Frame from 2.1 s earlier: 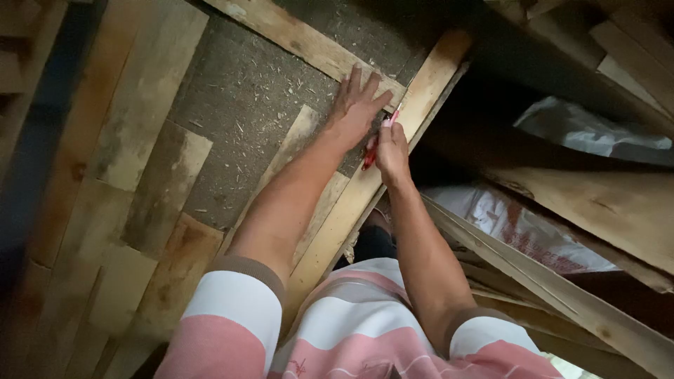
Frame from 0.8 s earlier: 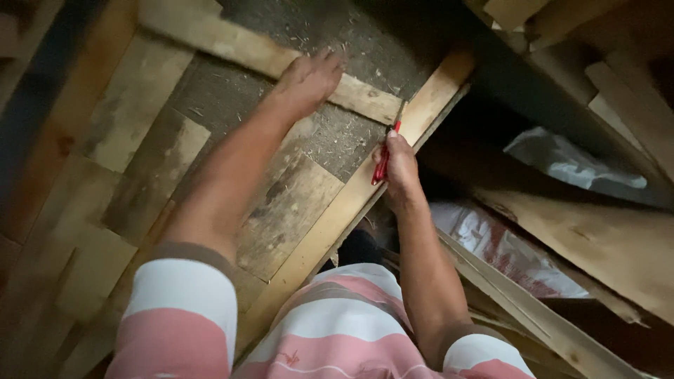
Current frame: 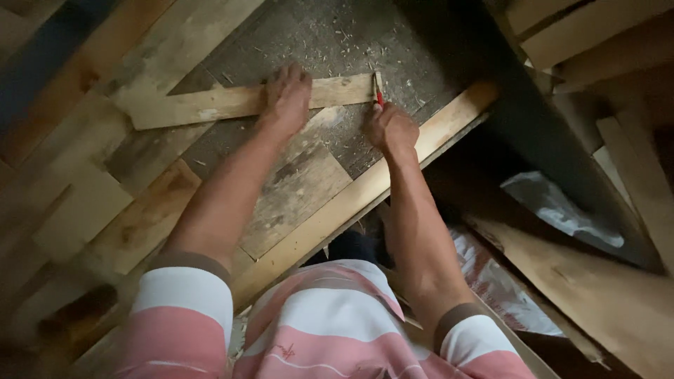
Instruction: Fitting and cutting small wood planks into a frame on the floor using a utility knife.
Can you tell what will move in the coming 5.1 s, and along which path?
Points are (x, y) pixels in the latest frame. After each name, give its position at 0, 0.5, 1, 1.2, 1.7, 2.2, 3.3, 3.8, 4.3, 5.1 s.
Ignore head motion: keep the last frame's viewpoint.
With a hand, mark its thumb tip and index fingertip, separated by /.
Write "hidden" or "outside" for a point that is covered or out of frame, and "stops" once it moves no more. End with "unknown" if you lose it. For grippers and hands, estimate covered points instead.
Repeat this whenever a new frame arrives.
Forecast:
red utility knife: (378, 97) (377, 90) (377, 96) (379, 98) (382, 107) (382, 108) (379, 90) (378, 87) (384, 122) (383, 92)
long pale wood plank: (255, 100) (254, 97) (255, 93) (254, 94) (256, 91) (255, 86) (256, 93) stops
left hand: (300, 99)/(305, 79) (352, 113)/(367, 85) (356, 112)/(366, 81) (355, 113)/(366, 81) (359, 113)/(368, 81) (359, 112)/(370, 83) (355, 121)/(368, 86) (351, 123)/(365, 86) (352, 124)/(369, 88) (352, 123)/(372, 91)
right hand: (375, 104)/(383, 113) (372, 99)/(380, 106) (374, 104)/(381, 110) (375, 105)/(380, 111) (376, 113)/(381, 123) (377, 117)/(385, 123) (376, 96)/(383, 102) (374, 95)/(380, 106) (380, 133)/(390, 133) (381, 98)/(385, 107)

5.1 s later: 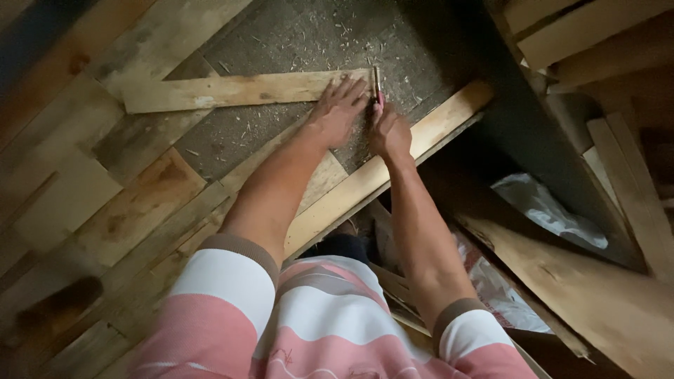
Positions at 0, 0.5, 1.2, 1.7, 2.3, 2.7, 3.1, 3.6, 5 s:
red utility knife: (379, 97) (377, 99) (377, 97) (376, 91) (378, 121) (381, 116) (378, 95) (379, 94) (308, 160)
long pale wood plank: (252, 89) (250, 91) (250, 91) (249, 92) (252, 91) (251, 94) (251, 91) (253, 88) (236, 84)
left hand: (346, 126)/(368, 95) (349, 128)/(367, 94) (350, 126)/(366, 93) (346, 130)/(365, 93) (348, 131)/(367, 95) (348, 138)/(368, 97) (347, 123)/(367, 92) (345, 132)/(367, 93) (271, 201)/(240, 176)
right hand: (377, 103)/(379, 112) (375, 105)/(378, 112) (374, 105)/(381, 111) (376, 96)/(384, 106) (376, 131)/(380, 144) (378, 119)/(382, 125) (376, 103)/(380, 110) (375, 102)/(382, 116) (313, 87)/(305, 76)

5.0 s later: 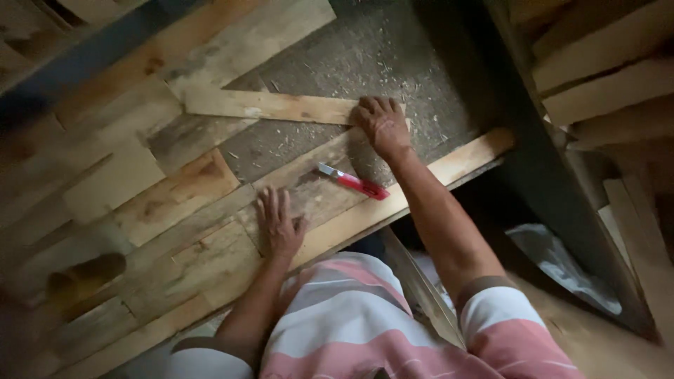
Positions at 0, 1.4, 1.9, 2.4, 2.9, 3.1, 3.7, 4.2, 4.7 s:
long pale wood plank: (295, 107) (441, 31) (442, 36) (450, 49) (450, 47) (453, 51) (454, 28) (464, 25) (459, 28)
right hand: (362, 120)/(356, 109) (461, 89)/(471, 94) (471, 92)/(469, 93) (462, 98)/(462, 92) (462, 99)/(464, 94) (462, 101)/(465, 96) (423, 11)/outside outside/(431, 10) outside

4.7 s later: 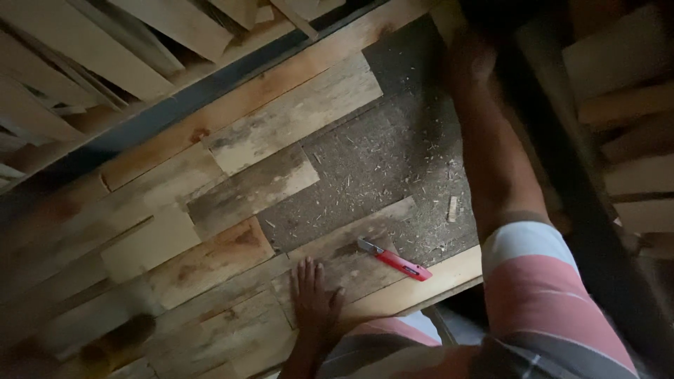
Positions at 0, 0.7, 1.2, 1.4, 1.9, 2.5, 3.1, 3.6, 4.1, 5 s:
long pale wood plank: (498, 111) (509, 114) (508, 106) (502, 108) (503, 128) (526, 160) (510, 167) stops
left hand: (342, 288)/(318, 264) (340, 292)/(317, 269) (339, 290)/(317, 267) (339, 293)/(316, 271) (339, 300)/(317, 274) (339, 309)/(317, 282) (344, 303)/(320, 278) (355, 293)/(330, 266) (320, 298)/(340, 286) outside
right hand: (445, 70)/(452, 63) (450, 98)/(460, 87) (423, 37)/(436, 23) (419, 35)/(432, 22) (454, 81)/(469, 64) (487, 126)/(484, 137) (449, 206)/(460, 189) (467, 203)/(472, 204) (330, 296)/(333, 298) (414, 238)/(420, 227)

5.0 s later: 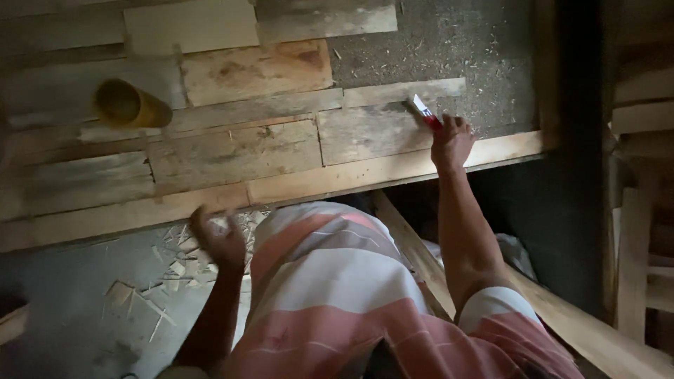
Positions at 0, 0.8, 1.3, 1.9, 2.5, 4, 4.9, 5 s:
red utility knife: (429, 117) (482, 90) (481, 90) (475, 91) (466, 86) (491, 150) (478, 141) (480, 132)
left hand: (229, 212)/(208, 206) (363, 147)/(358, 113) (367, 147)/(361, 114) (367, 146)/(360, 113) (366, 146)/(360, 114) (353, 147)/(356, 121) (408, 156)/(402, 116) (414, 152)/(410, 112)
right hand: (435, 122)/(444, 114) (468, 97)/(470, 94) (463, 100)/(468, 87) (458, 104)/(463, 95) (450, 93)/(457, 93) (473, 151)/(479, 150) (478, 150)/(476, 148) (477, 135)/(478, 132)

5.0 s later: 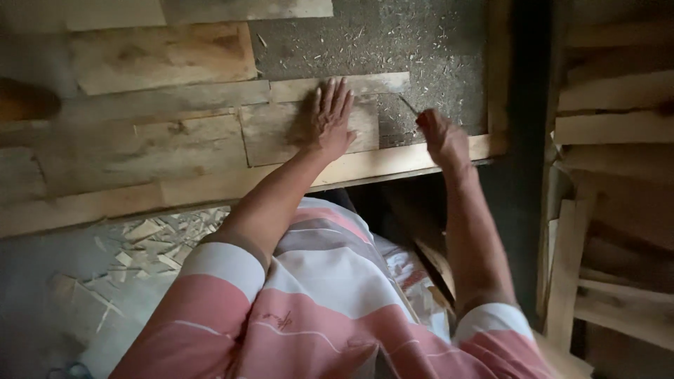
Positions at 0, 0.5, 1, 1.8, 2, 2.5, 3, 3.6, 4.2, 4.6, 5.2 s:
red utility knife: (417, 115) (414, 92) (411, 90) (417, 89) (419, 89) (433, 89) (430, 78) (407, 70) (396, 147) (354, 125) (317, 81)
left hand: (356, 135)/(350, 90) (358, 130)/(353, 87) (358, 131)/(354, 88) (357, 135)/(356, 91) (357, 134)/(356, 90) (358, 132)/(356, 88) (360, 131)/(355, 85) (357, 127)/(354, 86) (357, 127)/(350, 94) (322, 84)/(336, 99) (229, 90)/(236, 94)
right hand: (420, 117)/(422, 114) (419, 90)/(413, 87) (418, 85)/(406, 85) (438, 88)/(407, 86) (434, 87)/(409, 87) (461, 92)/(438, 88) (440, 89)/(449, 90) (395, 82)/(410, 82) (384, 161)/(389, 163) (344, 138)/(347, 141) (313, 99)/(322, 107)

